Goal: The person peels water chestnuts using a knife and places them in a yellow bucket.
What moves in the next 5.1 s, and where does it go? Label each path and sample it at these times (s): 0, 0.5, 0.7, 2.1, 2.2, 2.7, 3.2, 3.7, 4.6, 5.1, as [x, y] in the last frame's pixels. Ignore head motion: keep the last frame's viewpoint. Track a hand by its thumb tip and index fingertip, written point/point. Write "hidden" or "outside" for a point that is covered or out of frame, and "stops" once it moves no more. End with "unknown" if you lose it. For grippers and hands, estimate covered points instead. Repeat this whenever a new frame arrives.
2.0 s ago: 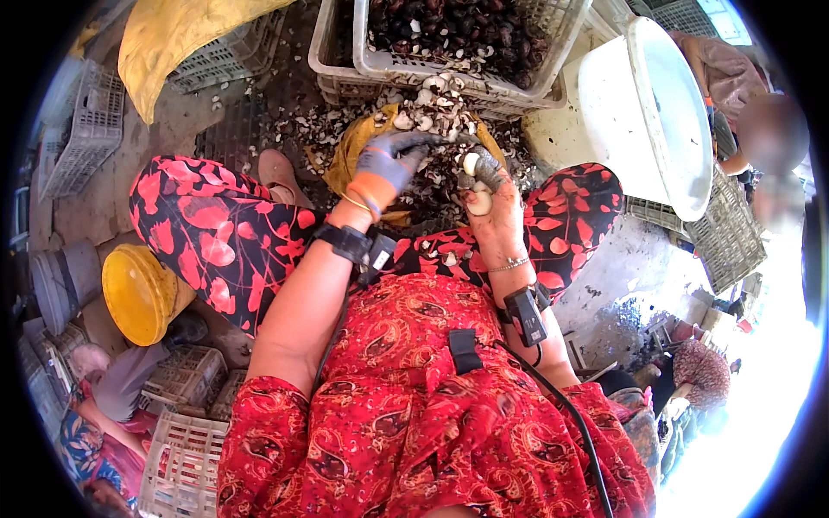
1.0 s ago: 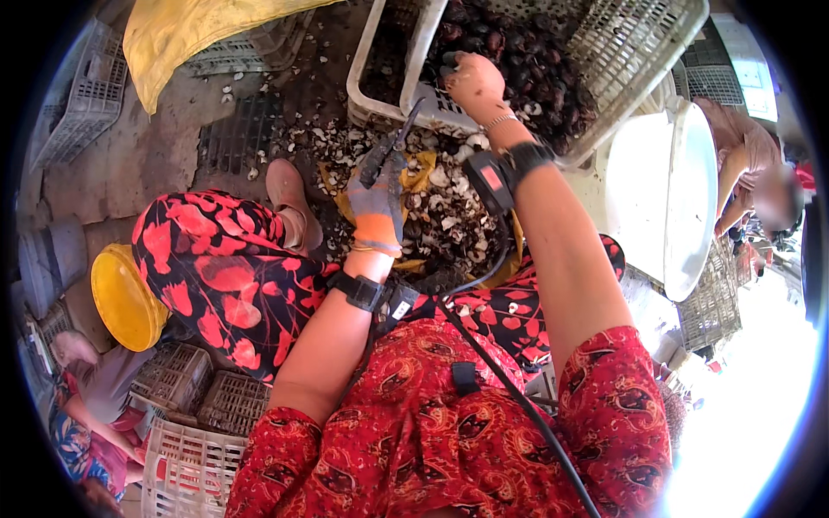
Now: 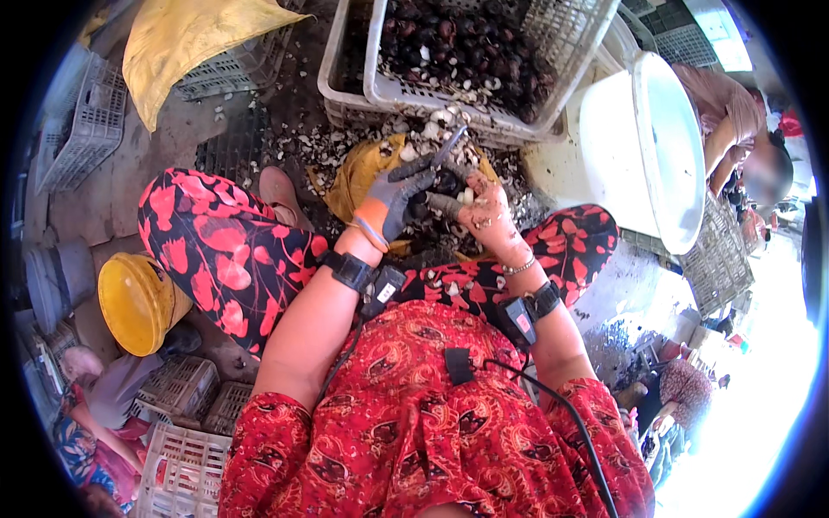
peeling knife: [439, 155] [463, 184] [441, 166] [456, 167] [460, 165] [459, 173] [455, 173] [428, 165] [442, 164] [461, 167]
handful of peeled water chestnuts: [466, 198] [506, 206] [511, 211] [477, 214] [481, 212] [523, 213] [517, 195] [480, 223] [507, 226] [500, 236]
water chestnut: [447, 185] [486, 191] [492, 196] [462, 201] [466, 198] [501, 195] [507, 171] [458, 213] [485, 209] [497, 191]
left hand: [428, 175]/[438, 163] [451, 197]/[458, 180] [440, 188]/[446, 174] [445, 191]/[458, 183] [448, 190]/[458, 181] [443, 185]/[449, 171] [439, 185]/[443, 171] [430, 181]/[432, 168] [428, 181]/[438, 167] [437, 184]/[453, 167]
right hand: [436, 198]/[445, 168] [481, 206]/[482, 186] [484, 211]/[483, 193] [448, 221]/[467, 192] [447, 220]/[467, 190] [492, 210]/[495, 191] [494, 184]/[513, 166] [463, 227]/[456, 210] [472, 220]/[484, 191] [508, 196]/[494, 185]

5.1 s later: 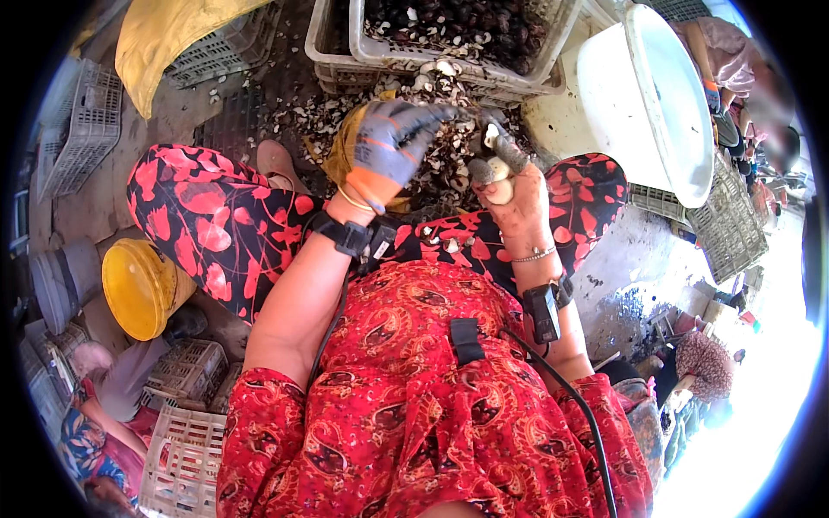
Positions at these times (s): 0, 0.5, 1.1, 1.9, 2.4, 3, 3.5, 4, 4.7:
peeling knife: [451, 114] [467, 133] [443, 120] [450, 125] [455, 131] [450, 130] [439, 124] [453, 134] [420, 118]
handful of peeled water chestnuts: [499, 185] [484, 183] [484, 181] [481, 181] [480, 184] [479, 184] [478, 184] [473, 185] [459, 200]
water chestnut: [492, 137] [482, 144] [477, 142] [474, 145] [472, 148] [473, 148] [472, 148] [471, 151] [449, 179]
left hand: [428, 133]/[442, 114] [442, 138]/[458, 125] [428, 134]/[438, 121] [440, 140]/[447, 127] [441, 145]/[448, 130] [444, 144]/[451, 130] [429, 139]/[440, 128] [438, 145]/[445, 134] [407, 131]/[408, 120]
right hand: [504, 141]/[488, 131] [496, 144]/[485, 136] [494, 140]/[481, 133] [494, 147]/[489, 137] [494, 152]/[482, 143] [495, 151]/[484, 142] [496, 153]/[485, 141] [488, 151]/[476, 143] [465, 173]/[458, 167]

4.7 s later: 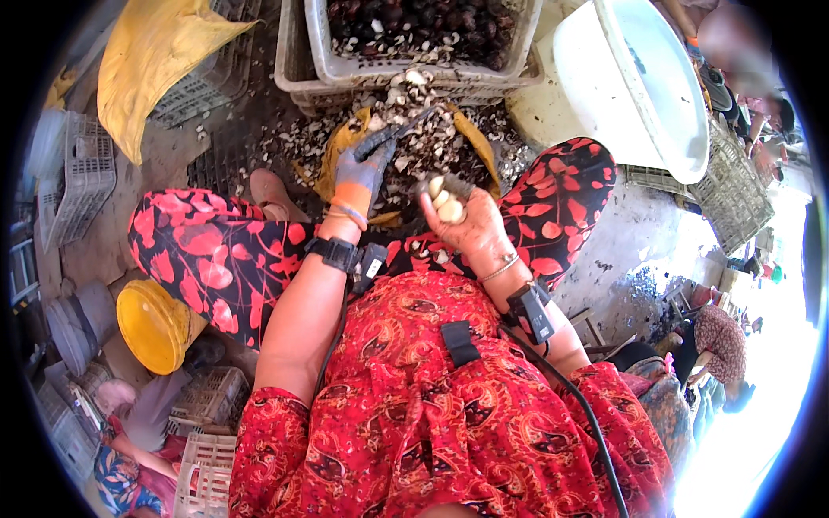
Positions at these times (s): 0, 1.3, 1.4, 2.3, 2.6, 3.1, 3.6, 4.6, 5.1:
peeling knife: [399, 131] [345, 104] [342, 103] [408, 118] [442, 135] [404, 129] [430, 137] [396, 126] [424, 128]
water chestnut: hidden hidden hidden [427, 143] [445, 147] [461, 150] [458, 150] [457, 151] [469, 145]
left hand: [388, 146]/[389, 135] [343, 123]/[340, 113] [340, 122]/[337, 111] [414, 151]/[415, 124] [424, 164]/[425, 135] [407, 148]/[409, 134] [414, 153]/[421, 136] [407, 145]/[414, 131] [416, 143]/[420, 128]
right hand: [450, 180]/[442, 175] [381, 68]/[379, 59] [385, 69]/[381, 59] [432, 162]/[433, 134] [453, 157]/[444, 150] [452, 165]/[453, 142] [456, 168]/[456, 145] [443, 163]/[448, 143] [464, 157]/[466, 132]

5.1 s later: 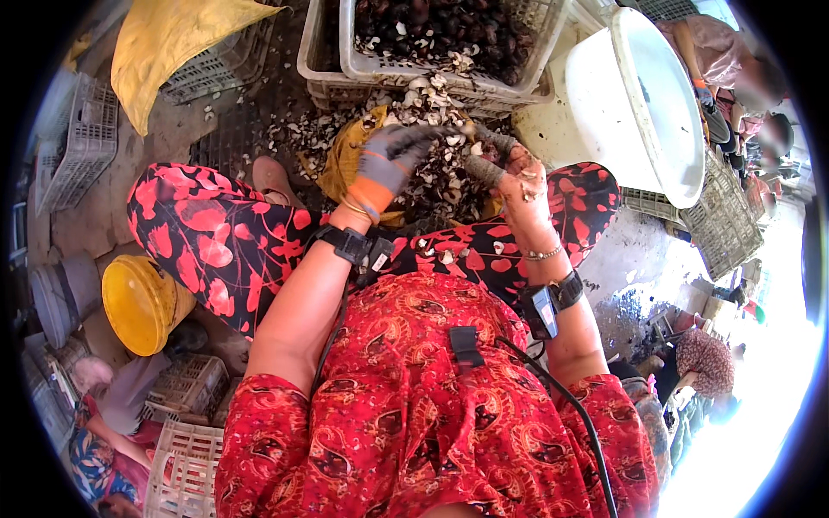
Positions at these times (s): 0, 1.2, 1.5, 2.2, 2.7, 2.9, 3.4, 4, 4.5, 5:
peeling knife: [440, 131] [447, 138] [479, 165] [474, 169] [481, 164] [445, 130] [467, 148] [453, 141] [457, 155] [464, 150]
water chestnut: [483, 152] [482, 165] [480, 162] [478, 160] [477, 157] [484, 152] [475, 161] [470, 161] stops
left hand: [431, 144]/[437, 130] [429, 156]/[441, 144] [432, 161]/[446, 144] [433, 165]/[452, 153] [433, 162]/[457, 146] [422, 147]/[438, 132] [432, 155]/[450, 140] [431, 158]/[442, 141] [441, 159]/[451, 144] [439, 155]/[451, 141]
right hand: [478, 162]/[481, 139] [473, 178]/[472, 153] [465, 182]/[468, 154] [463, 177]/[474, 151] [500, 156]/[483, 140] [507, 157]/[488, 141] [495, 164]/[489, 147] [492, 163]/[488, 147] [487, 157]/[474, 144] [485, 160]/[477, 143]

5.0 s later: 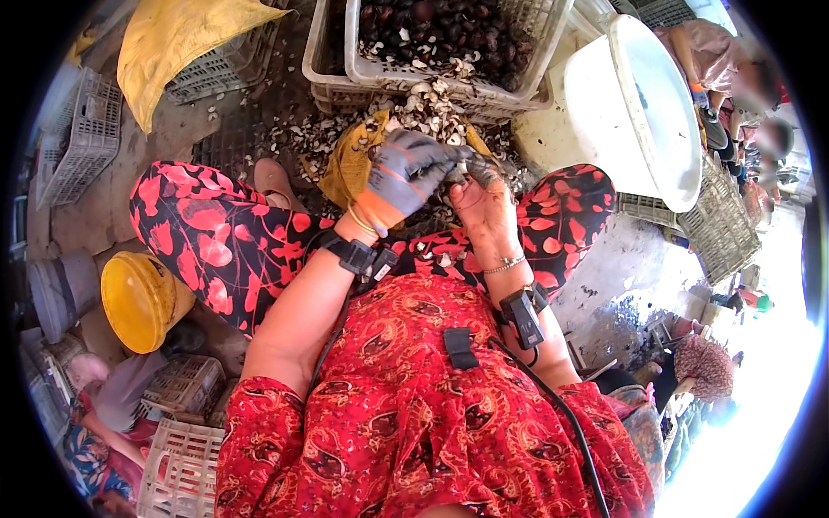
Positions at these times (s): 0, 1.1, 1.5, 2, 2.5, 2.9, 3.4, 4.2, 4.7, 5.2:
peeling knife: [464, 154] [456, 151] [440, 139] [409, 129] [385, 117] [385, 113] [414, 112] [427, 141] [458, 152] [471, 160]
water chestnut: hidden hidden hidden hidden hidden hidden [423, 147] [480, 162] [473, 164] [490, 171]
left hand: [439, 159]/[450, 146] [435, 162]/[446, 148] [427, 157]/[438, 141] [397, 143]/[399, 133] [376, 134]/[373, 125] [377, 131]/[378, 126] [411, 137]/[419, 124] [422, 154]/[428, 139] [434, 167]/[447, 152] [448, 168]/[460, 155]
right hand: [484, 164]/[477, 148] [480, 169]/[477, 156] [477, 161]/[467, 148] [492, 146]/[475, 151] [453, 70]/[443, 57] [447, 66]/[435, 54] [434, 167]/[436, 133] [467, 175]/[469, 160] [467, 180]/[461, 160] [478, 188]/[483, 163]

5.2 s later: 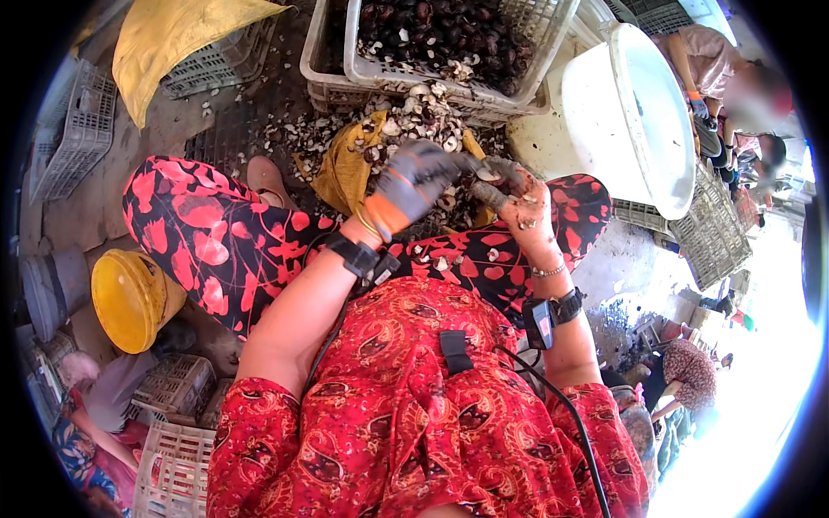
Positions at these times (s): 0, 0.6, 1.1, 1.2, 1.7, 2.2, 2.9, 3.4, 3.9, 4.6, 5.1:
peeling knife: [469, 163] [406, 125] [446, 141] [469, 147] [422, 139] [457, 147] [445, 158] [443, 158] [430, 147] [485, 170] [404, 136]
water chestnut: [488, 175] [485, 170] [474, 166] [463, 175] [464, 174] [483, 166] [491, 165] [488, 167] [450, 176] [479, 167] [474, 170]
left hand: [446, 170]/[458, 158] [407, 139]/[411, 127] [432, 160]/[436, 141] [451, 165]/[452, 146] [426, 155]/[429, 145] [431, 157]/[436, 144] [425, 171]/[431, 157] [418, 166]/[424, 153] [418, 159]/[424, 147] [433, 167]/[457, 155] [395, 153]/[403, 138]
right hand: [476, 191]/[481, 167] [471, 188]/[478, 155] [460, 181]/[468, 156] [445, 192]/[450, 168] [452, 189]/[457, 164] [469, 178]/[473, 159] [474, 172]/[486, 151] [479, 175]/[485, 152] [437, 193]/[439, 176] [460, 182]/[466, 159] [466, 184]/[468, 160]

